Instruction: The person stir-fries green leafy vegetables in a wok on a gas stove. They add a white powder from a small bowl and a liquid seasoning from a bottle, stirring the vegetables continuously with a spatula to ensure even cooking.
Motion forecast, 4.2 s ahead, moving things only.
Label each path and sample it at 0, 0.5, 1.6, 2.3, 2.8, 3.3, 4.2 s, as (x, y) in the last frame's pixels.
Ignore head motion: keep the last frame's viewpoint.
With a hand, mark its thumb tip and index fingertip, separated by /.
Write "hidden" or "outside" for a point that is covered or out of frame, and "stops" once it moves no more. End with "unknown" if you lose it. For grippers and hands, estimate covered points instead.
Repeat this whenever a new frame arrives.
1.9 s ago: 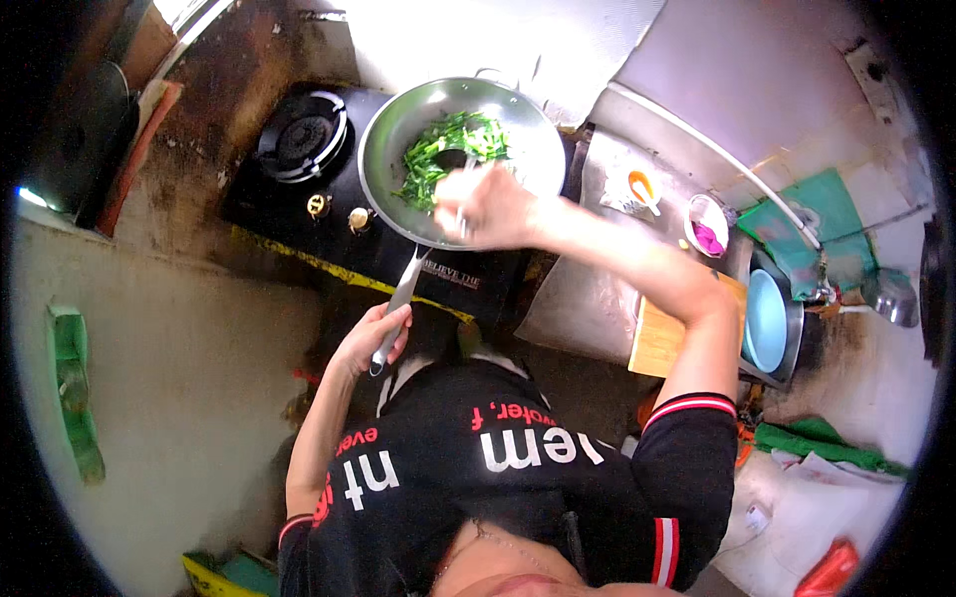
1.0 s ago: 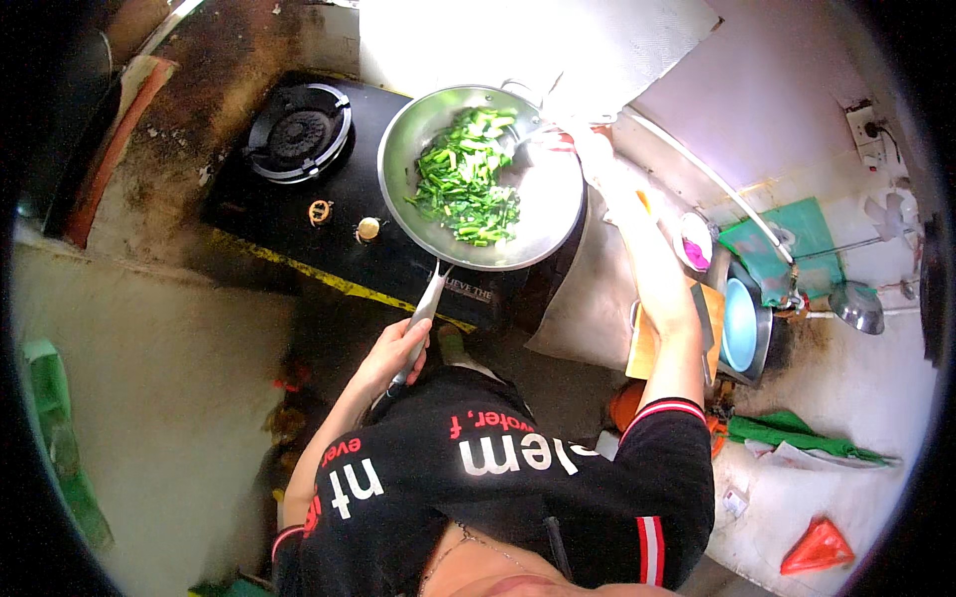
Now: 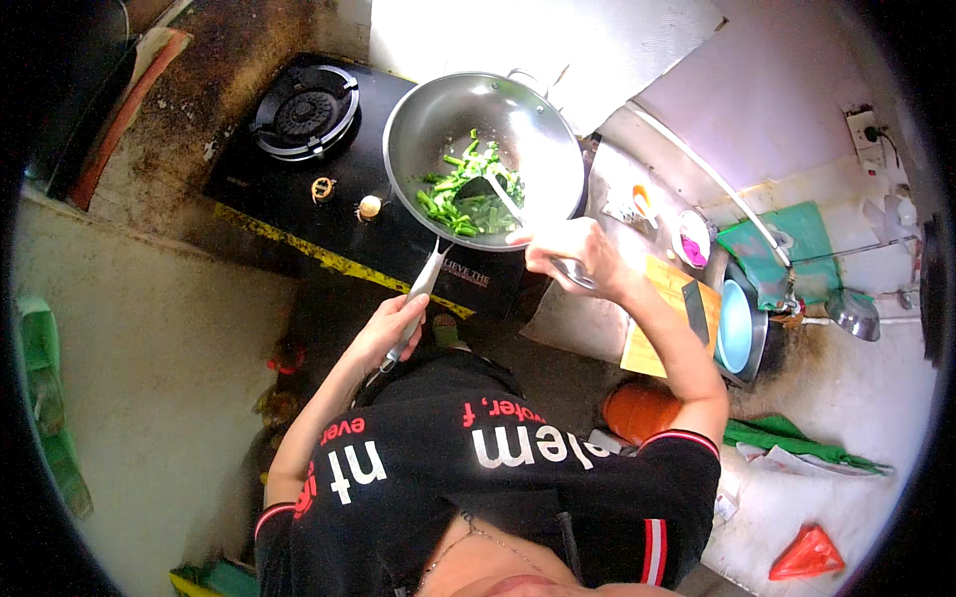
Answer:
metal spatula: (512, 207) (522, 202) (510, 203) (515, 102) (511, 222) (486, 185) (506, 173)
chopped green leafy vegetables: (471, 190) (463, 166) (456, 177) (465, 168) (483, 179) (488, 164) (485, 168)
right hand: (536, 257)/(540, 254) (538, 249)/(537, 242) (524, 260)/(534, 262) (525, 107)/(513, 106) (537, 265)/(545, 267) (504, 220)/(504, 223) (521, 208)/(517, 208)

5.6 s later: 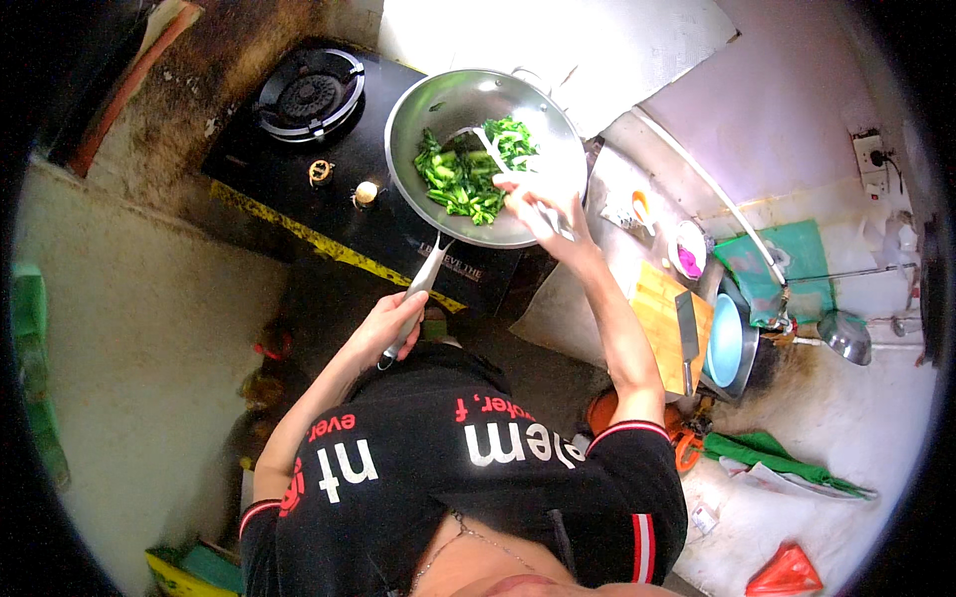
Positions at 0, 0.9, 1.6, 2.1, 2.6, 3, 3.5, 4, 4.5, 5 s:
metal spatula: (503, 167) (528, 192) (510, 193) (511, 190) (493, 184) (519, 202) (517, 192) (521, 188) (530, 229) (488, 132)
left hand: (424, 292)/(417, 318) (426, 292)/(420, 317) (424, 292)/(419, 317) (404, 285)/(415, 313) (360, 337)/(359, 327) (352, 379)/(364, 387) (334, 371)/(337, 386) (323, 371)/(330, 385) (321, 382)/(332, 390) (343, 403)/(353, 408)
right hand: (511, 203)/(509, 201) (536, 234)/(541, 239) (510, 244)/(518, 248) (508, 239)/(511, 231) (496, 224)/(501, 230) (533, 243)/(537, 250) (525, 232)/(525, 238) (526, 210)/(529, 220) (545, 237)/(543, 243) (503, 89)/(491, 106)

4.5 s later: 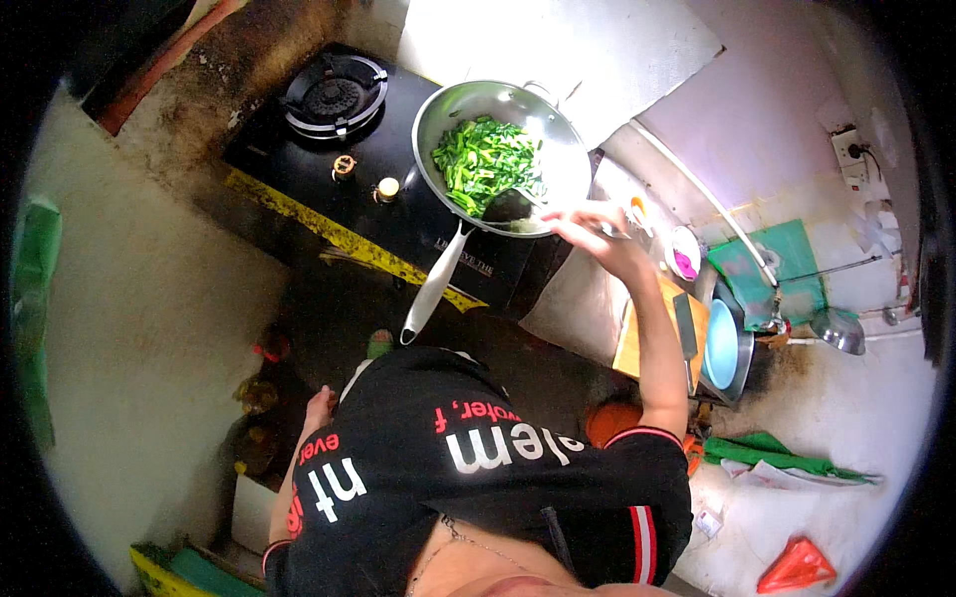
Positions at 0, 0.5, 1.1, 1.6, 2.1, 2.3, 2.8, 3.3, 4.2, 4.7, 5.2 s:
metal spatula: (547, 213) (505, 132) (566, 173) (547, 200) (554, 233) stops
chopped green leafy vegetables: (485, 163) (498, 171) stops
sauce bottle with yellow and green label: hidden hidden hidden hidden hidden hidden hidden hidden hidden (308, 439) (401, 370)
yellow bottle cap: hidden hidden hidden hidden hidden hidden hidden hidden hidden (342, 491) (520, 324)
left hand: (327, 382)/(337, 391) (348, 405)/(358, 411) (355, 402)/(361, 410) (373, 417)/(378, 425) (399, 452)/(392, 456) (390, 458)/(386, 461) (353, 546)/(358, 541) (389, 543)/(395, 539) outside (333, 492)/(279, 467) (401, 454)/(411, 386)
right hand: (561, 220)/(558, 227) (522, 95)/(510, 110) (575, 196)/(575, 196) (555, 247)/(561, 246) (564, 291)/(563, 276) (456, 366)/(452, 364) unknown

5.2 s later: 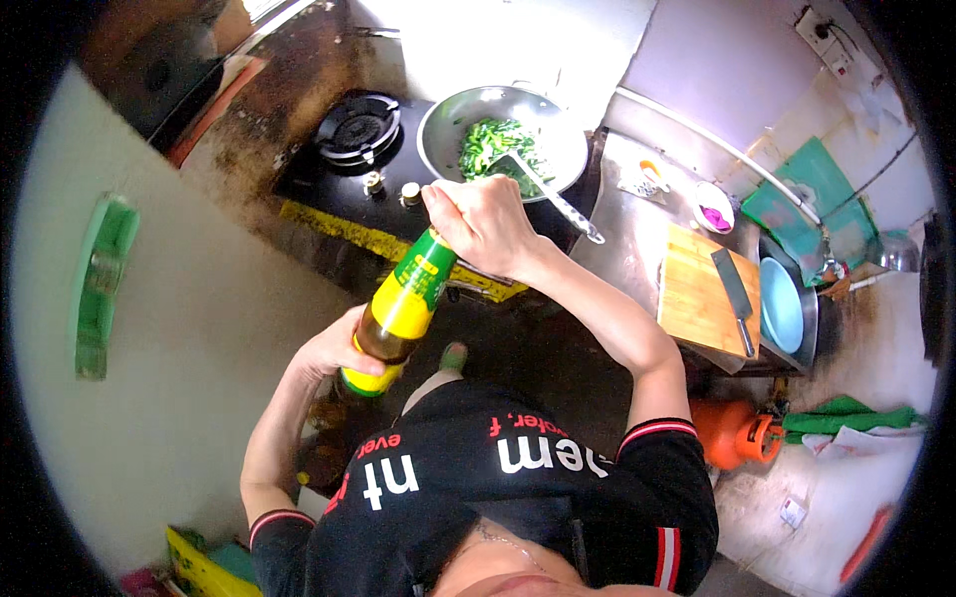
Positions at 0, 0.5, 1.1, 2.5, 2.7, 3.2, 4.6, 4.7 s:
metal spatula: (545, 190) (545, 190) (548, 175) (570, 173) (569, 174) (573, 172) (584, 167) (583, 167)
sauce bottle with yellow and green label: (400, 309) (396, 196) (405, 149) (403, 140) (403, 140) (416, 140) (433, 139) (427, 143)
yellow bottle cap: (453, 213) (612, 170) hidden (607, 234) (606, 235) (608, 231) (615, 230) (617, 230)
left hand: (384, 369)/(406, 320) (364, 201)/(400, 210) (407, 143)/(409, 156) (401, 135)/(399, 148) (402, 134)/(400, 147) (416, 136)/(418, 151) (435, 133)/(435, 146) (431, 136)/(430, 149)
right hand: (431, 196)/(443, 214) (598, 142)/(588, 145) (579, 222)/(573, 198) (602, 238)/(597, 205) (601, 239)/(596, 206) (603, 236)/(599, 202) (610, 231)/(609, 200) (610, 231)/(609, 200)

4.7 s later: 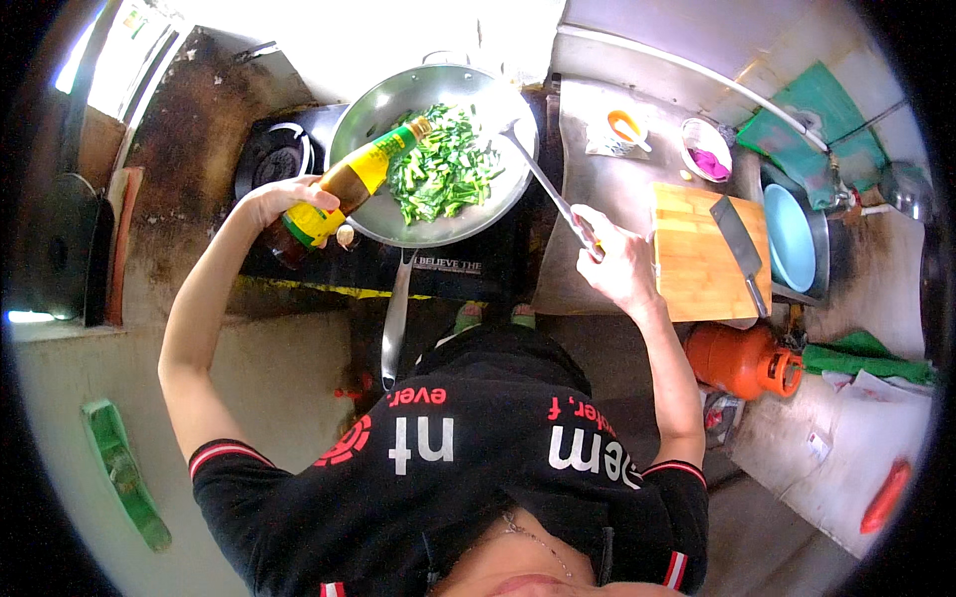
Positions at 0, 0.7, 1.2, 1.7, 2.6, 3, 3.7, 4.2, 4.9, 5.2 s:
metal spatula: (539, 175) (539, 179) (544, 177) (536, 168) (531, 161) (521, 138) (498, 136) (513, 167) (507, 146) (507, 146)
sauce bottle with yellow and green label: (342, 188) (335, 168) (345, 179) (325, 217) (330, 176) (336, 183) (344, 191) (331, 193) (326, 215) (322, 215)
yellow bottle cap: (597, 248) (594, 253) (599, 250) (595, 240) (590, 233) (578, 213) (556, 213) (523, 180) (467, 129) (416, 108)
left hand: (336, 202)/(346, 203) (334, 177)/(338, 181) (339, 194)/(350, 192) (319, 237)/(333, 226) (328, 186)/(336, 190) (331, 202)/(347, 193) (325, 218)/(355, 207) (300, 226)/(349, 215) (275, 257)/(353, 253) (275, 260)/(346, 255)
right hand: (590, 249)/(582, 210) (586, 258)/(579, 216) (589, 251)/(582, 211) (586, 243)/(578, 202) (581, 235)/(572, 194) (565, 212)/(557, 170) (544, 212)/(535, 167) (560, 230)/(547, 194) (432, 129)/(435, 116) (377, 123)/(382, 116)

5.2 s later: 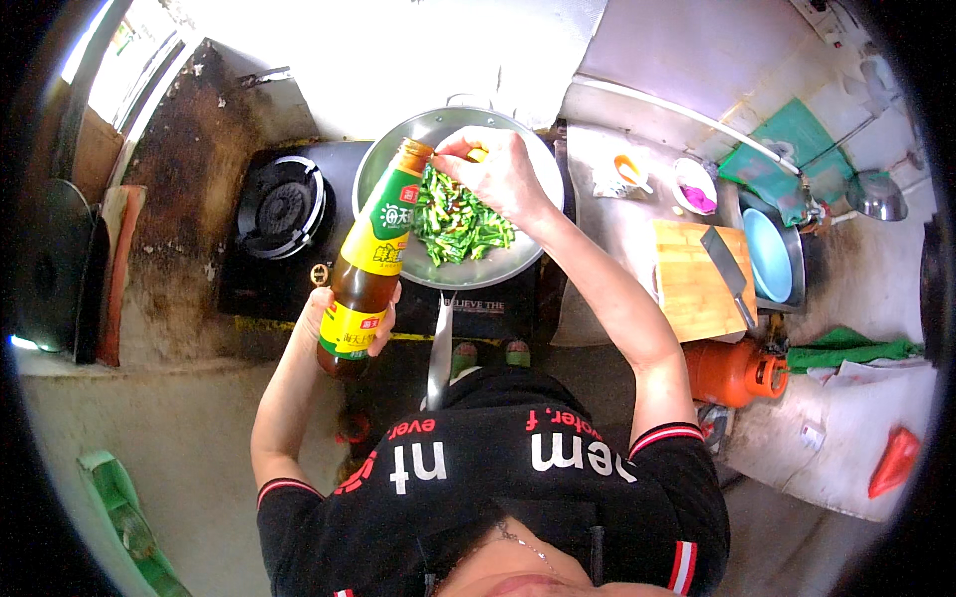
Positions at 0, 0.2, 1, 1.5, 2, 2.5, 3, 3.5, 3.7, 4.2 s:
sauce bottle with yellow and green label: (373, 255) (365, 260) (365, 281) (390, 353) (424, 514) outside outside hidden hidden hidden
yellow bottle cap: (476, 154) (479, 157) (462, 168) (399, 237) (362, 442) outside hidden hidden hidden hidden
left hand: (325, 302)/(395, 297) (320, 307)/(388, 297) (328, 335)/(390, 317) (370, 413)/(419, 378) (455, 544)/(440, 489) outside outside unknown
right hand: (438, 165)/(440, 158) (440, 164)/(441, 162) (442, 139)/(428, 161) (372, 215)/(355, 253) (312, 449)/(345, 463) outside unknown

